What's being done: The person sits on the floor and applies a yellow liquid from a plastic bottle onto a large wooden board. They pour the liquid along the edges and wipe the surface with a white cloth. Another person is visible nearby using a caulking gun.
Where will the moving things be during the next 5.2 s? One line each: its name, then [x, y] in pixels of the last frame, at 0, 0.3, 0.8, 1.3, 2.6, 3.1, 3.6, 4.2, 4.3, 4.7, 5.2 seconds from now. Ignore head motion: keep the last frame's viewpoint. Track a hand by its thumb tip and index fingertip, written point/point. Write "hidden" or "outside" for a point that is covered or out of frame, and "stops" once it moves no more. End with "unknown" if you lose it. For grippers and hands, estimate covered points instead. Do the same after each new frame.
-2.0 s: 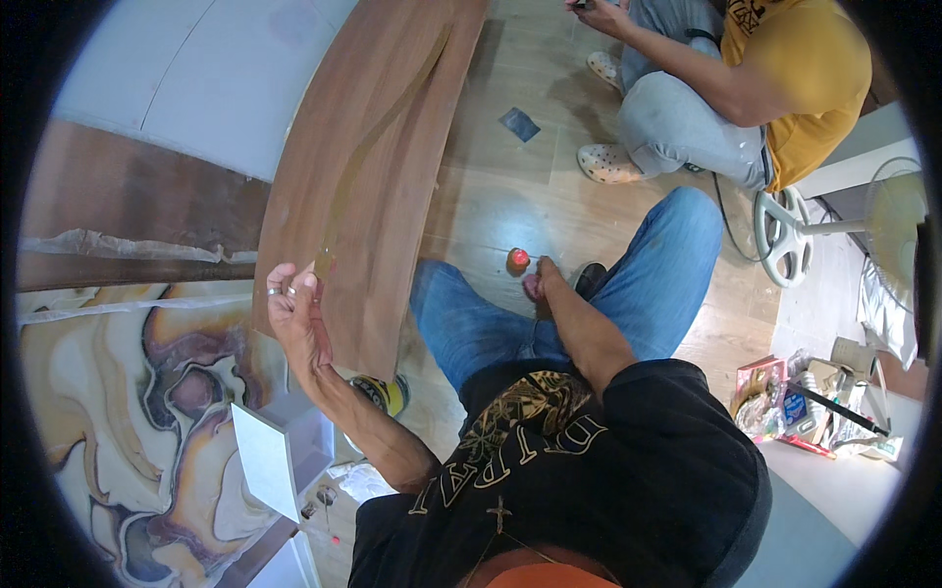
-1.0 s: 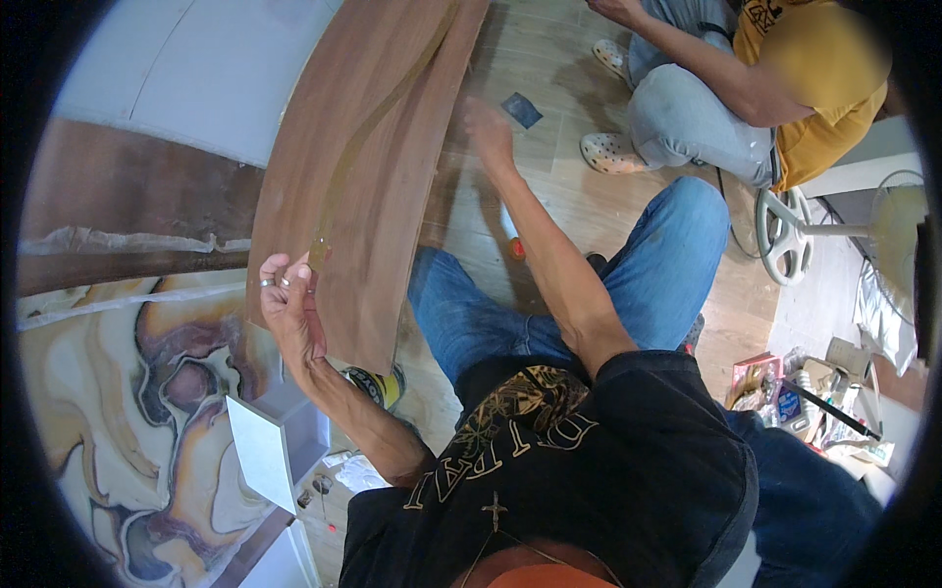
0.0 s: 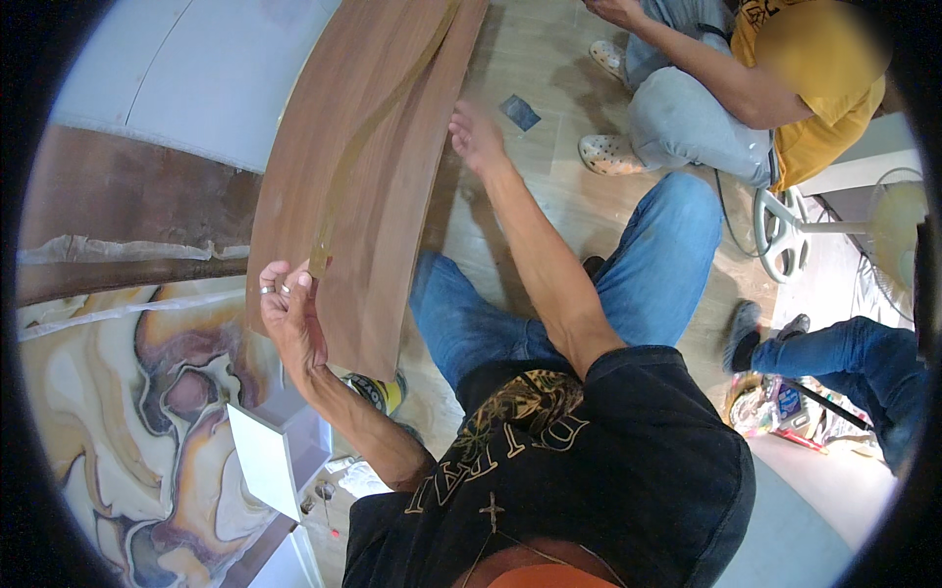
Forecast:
short brown edge banding strip: [350, 151] [354, 152] [388, 137] [380, 144] [380, 153] [376, 160] [387, 160] [384, 161] [386, 160] [391, 151] [412, 158]
left hand: [304, 276]/[283, 266] [308, 275]/[287, 264] [335, 263]/[314, 251] [332, 262]/[311, 253] [326, 268]/[308, 258] [330, 275]/[310, 265] [331, 288]/[311, 278] [330, 292]/[308, 280] [329, 291]/[309, 280] [333, 284]/[313, 273] [365, 286]/[343, 275]
right hand: [465, 107]/[458, 104] [476, 108]/[471, 103] [486, 44]/[484, 40] [485, 58]/[483, 49] [479, 38]/[479, 39] [475, 62]/[474, 64] [469, 88]/[465, 87] [463, 86]/[458, 86] [464, 85]/[459, 86] [480, 84]/[471, 86] [453, 87]/[422, 106]

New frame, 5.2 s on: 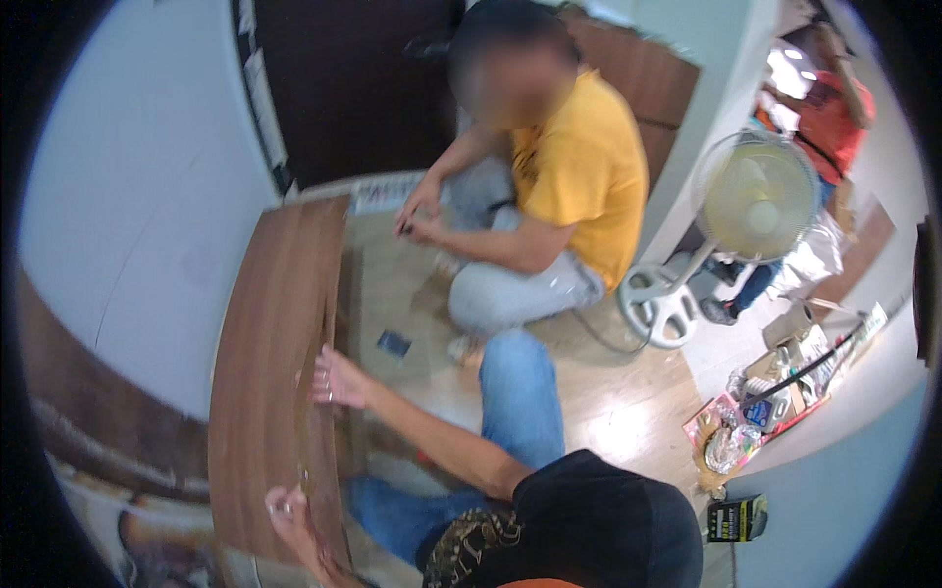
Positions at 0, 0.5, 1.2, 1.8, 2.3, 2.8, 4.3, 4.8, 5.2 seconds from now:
short brown edge banding strip: [306, 404] [302, 467] [285, 438] [309, 355] hidden hidden [648, 27] stops
red-capped bottle of yellow glue: [421, 459] [421, 459] [421, 459] [444, 451] [537, 423] [721, 330] [731, 78] [722, 53] [728, 55]
left hand: [298, 498]/[281, 493] [300, 514]/[282, 507] [281, 499]/[263, 496] [268, 495]/[253, 495] unknown
right hand: [322, 345]/[306, 363] [302, 325]/[283, 343] [451, 420]/[456, 433] [425, 443]/[428, 450] [512, 428]/[500, 438] [676, 353]/[659, 371] [732, 110]/[715, 120] [725, 82]/[710, 92] [734, 81]/[720, 92]

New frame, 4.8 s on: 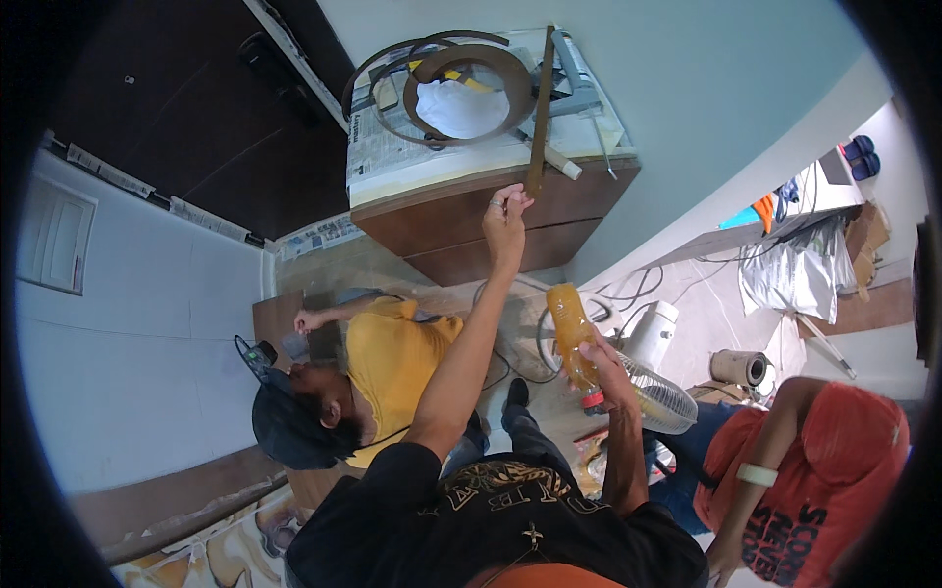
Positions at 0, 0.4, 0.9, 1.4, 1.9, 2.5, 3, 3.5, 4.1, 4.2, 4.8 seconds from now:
red-capped bottle of yellow glue: [574, 341] [604, 327] [617, 329] [608, 187] [584, 100] [584, 118] [598, 103] [584, 101] stops
long brown edge banding strip: [418, 41] [431, 38] [444, 1] [382, 32] outside [337, 36] [356, 54] [328, 71] [353, 40] [338, 52] [290, 27]
white cloth: [461, 109] [461, 109] [461, 109] [461, 109] [461, 109] [461, 109] [461, 109] [461, 109] [453, 96] [457, 65] [387, 140]
left hand: [513, 192]/[520, 188] [410, 76]/[401, 82] [401, 56]/[394, 58] outside [346, 12]/[347, 19] [331, 68]/[335, 72] [331, 115]/[335, 116] [318, 148]/[323, 147] [304, 149]/[313, 146] [299, 140]/[304, 131] [402, 210]/[342, 135]
right hand: [583, 345]/[573, 321] [614, 335]/[602, 311] [629, 336]/[618, 313] [618, 182]/[596, 176] [583, 98]/[576, 87] [588, 126]/[562, 127] [584, 111]/[608, 111] [574, 113]/[603, 103] [462, 91]/[472, 78] [475, 67]/[486, 61] [434, 163]/[421, 123]

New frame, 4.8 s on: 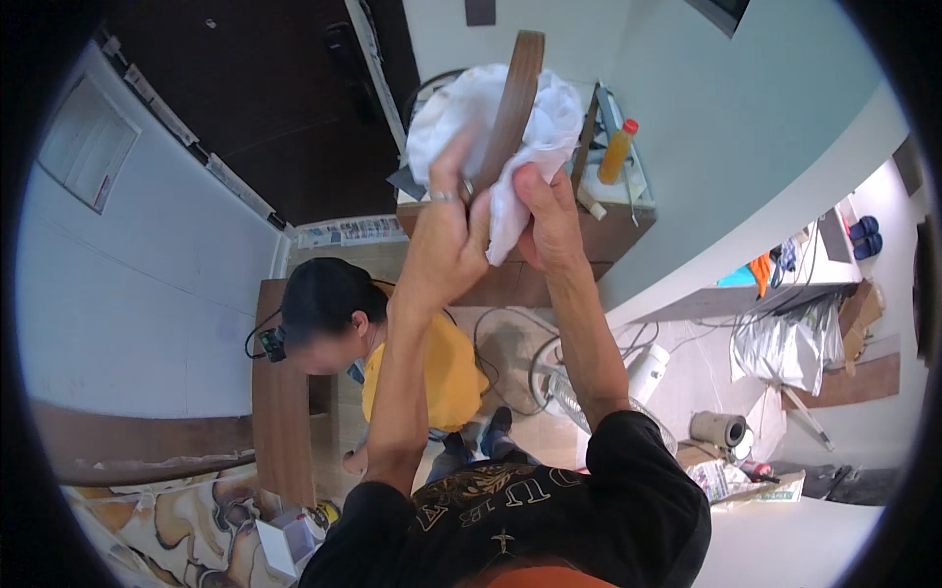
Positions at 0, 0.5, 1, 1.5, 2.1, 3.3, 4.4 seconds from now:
long brown edge banding strip: [527, 51] [810, 122] [806, 439] [640, 492] [684, 541] [614, 558] [503, 446]
white cloth: [493, 140] [613, 259] [617, 456] [772, 346] hidden [722, 524] [551, 89]
left hand: [488, 194]/[463, 125] [518, 364]/[530, 341] [541, 510]/[534, 502] [499, 556]/[500, 554] [474, 584]/[474, 581] [532, 579]/[542, 566] [478, 497]/[484, 506]
right hand: [521, 166]/[508, 137] [623, 291]/[634, 221] [589, 463]/[603, 437] [799, 336]/[826, 289] unknown

